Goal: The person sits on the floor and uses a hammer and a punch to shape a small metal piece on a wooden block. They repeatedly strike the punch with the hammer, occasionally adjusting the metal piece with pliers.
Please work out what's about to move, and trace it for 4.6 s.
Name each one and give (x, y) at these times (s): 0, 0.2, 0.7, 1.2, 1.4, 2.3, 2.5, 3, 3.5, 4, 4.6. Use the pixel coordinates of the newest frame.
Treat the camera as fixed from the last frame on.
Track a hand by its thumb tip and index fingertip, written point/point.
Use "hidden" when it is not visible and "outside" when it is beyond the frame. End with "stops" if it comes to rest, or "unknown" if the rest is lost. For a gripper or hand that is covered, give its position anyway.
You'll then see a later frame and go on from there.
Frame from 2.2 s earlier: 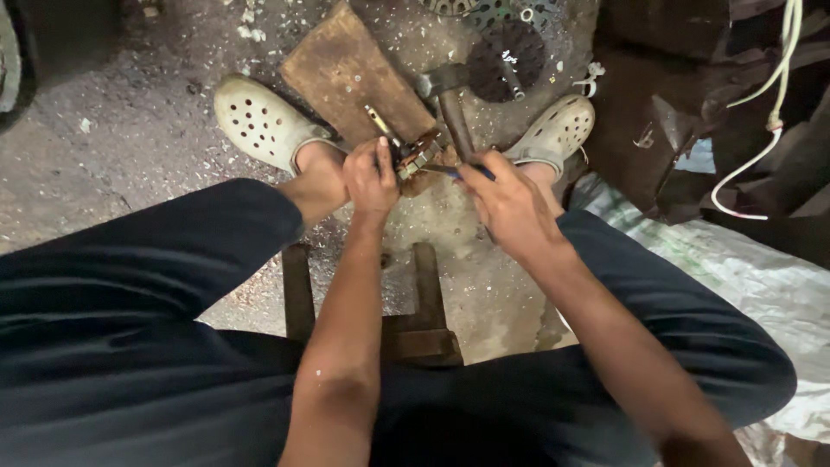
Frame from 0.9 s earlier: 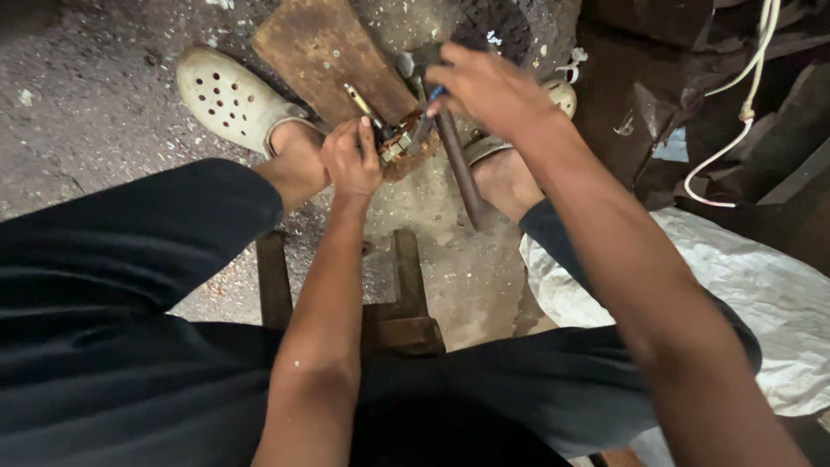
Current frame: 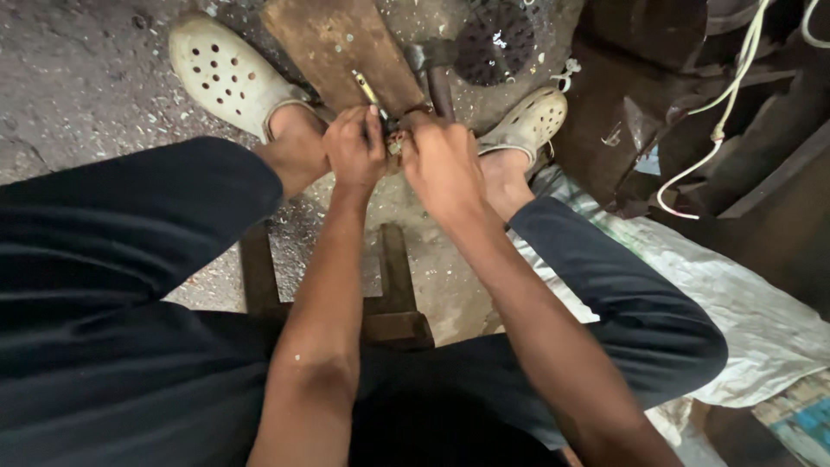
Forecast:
blue-handled chisel punch: (440, 135) (439, 140) hidden hidden hidden hidden (406, 229) (382, 206) (435, 178) (460, 166) (446, 127)
small motor stator with shaft and copper windings: (394, 137) (397, 136) (417, 132) (416, 130) (404, 123) (409, 128) (405, 128) (401, 123) (395, 139) (363, 136) (382, 137)
left hand: (374, 107)/(374, 111) (371, 107)/(371, 111) (383, 102)/(371, 103) (448, 102)/(427, 75) (436, 110)/(425, 87) (396, 140)/(390, 115) (393, 136)/(388, 114) (390, 125)/(392, 116) (377, 165)/(388, 119) (340, 147)/(341, 124) (355, 154)/(366, 127)
right hand: (409, 137)/(408, 125) (431, 140)/(434, 134) (517, 205)/(510, 188) (473, 202)/(486, 189) (463, 205)/(472, 198) (454, 202)/(462, 190) (408, 182)/(409, 178) (371, 172)/(364, 167) (456, 151)/(462, 125) (484, 166)/(505, 140) (473, 125)/(483, 99)

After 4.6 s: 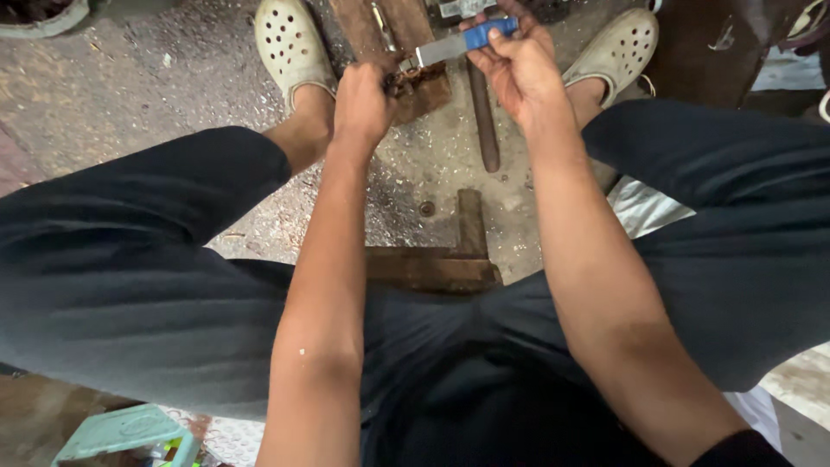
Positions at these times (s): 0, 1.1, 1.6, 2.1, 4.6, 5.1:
blue-handled chisel punch: (464, 42) (419, 55) (409, 53) hidden hidden hidden
left hand: (386, 94)/(391, 65) (377, 74)/(384, 60) (387, 71)/(393, 60) (382, 70)/(388, 52) unknown
right hand: (490, 29)/(497, 0) (438, 62)/(411, 29) (436, 64)/(420, 45) unknown

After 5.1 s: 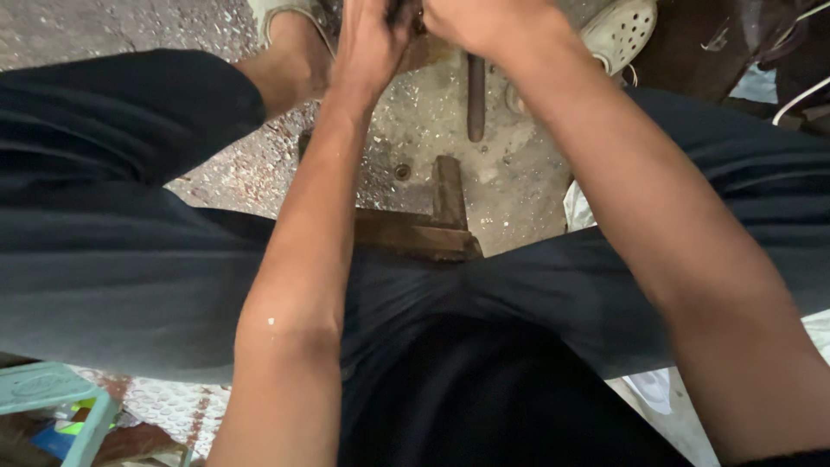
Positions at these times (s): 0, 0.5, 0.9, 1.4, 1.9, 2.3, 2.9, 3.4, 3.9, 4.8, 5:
wooden-handled sledge hammer: (476, 73) (476, 73) (501, 25) (576, 32) (550, 46) (594, 66) (578, 93) (700, 52) (619, 44) (625, 25) (655, 111)
blue-handled chisel punch: hidden (405, 2) (406, 22) outside outside outside (444, 1) (443, 9) (432, 1) (442, 7) (439, 4)
small motor stator with shaft and copper windings: (411, 18) (427, 8) (438, 8) stops
left hand: (406, 10)/outside (425, 12)/(418, 5) (425, 21)/(428, 3) (445, 1)/outside (440, 13)/(440, 1) outside (438, 13)/outside (439, 22)/(445, 0) (442, 15)/(425, 18) (439, 19)/outside (430, 31)/outside

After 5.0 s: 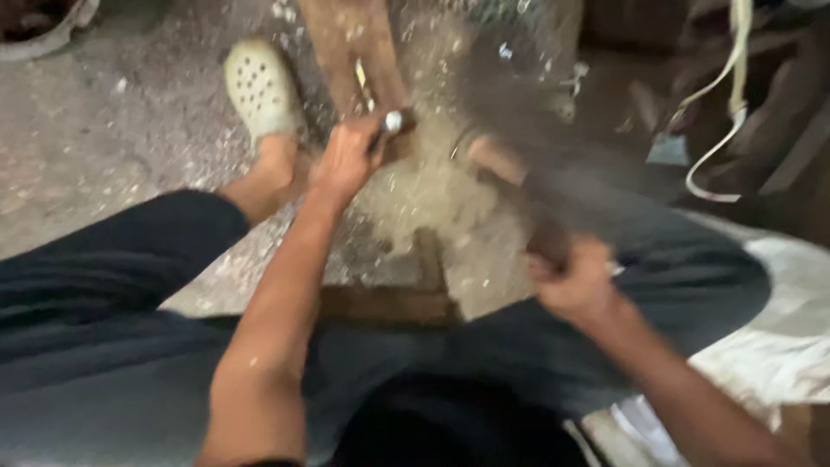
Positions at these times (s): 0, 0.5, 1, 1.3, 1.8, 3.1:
wooden-handled sledge hammer: (551, 208) (527, 172) (527, 183) (510, 184) (501, 178) (464, 180)
blue-handled chisel punch: (390, 127) (378, 110) (369, 113) (363, 107) (377, 121) (389, 129)
left hand: (385, 145)/(393, 123) (388, 127)/(375, 120) (379, 124)/(366, 112) (385, 122)/(369, 108) (385, 127)/(380, 115) (390, 145)/(384, 123)
right hand: (527, 250)/(537, 240) (540, 253)/(540, 257) (530, 253)/(525, 262) (519, 254)/(517, 261) (511, 251)/(514, 259) (495, 251)/(518, 240)

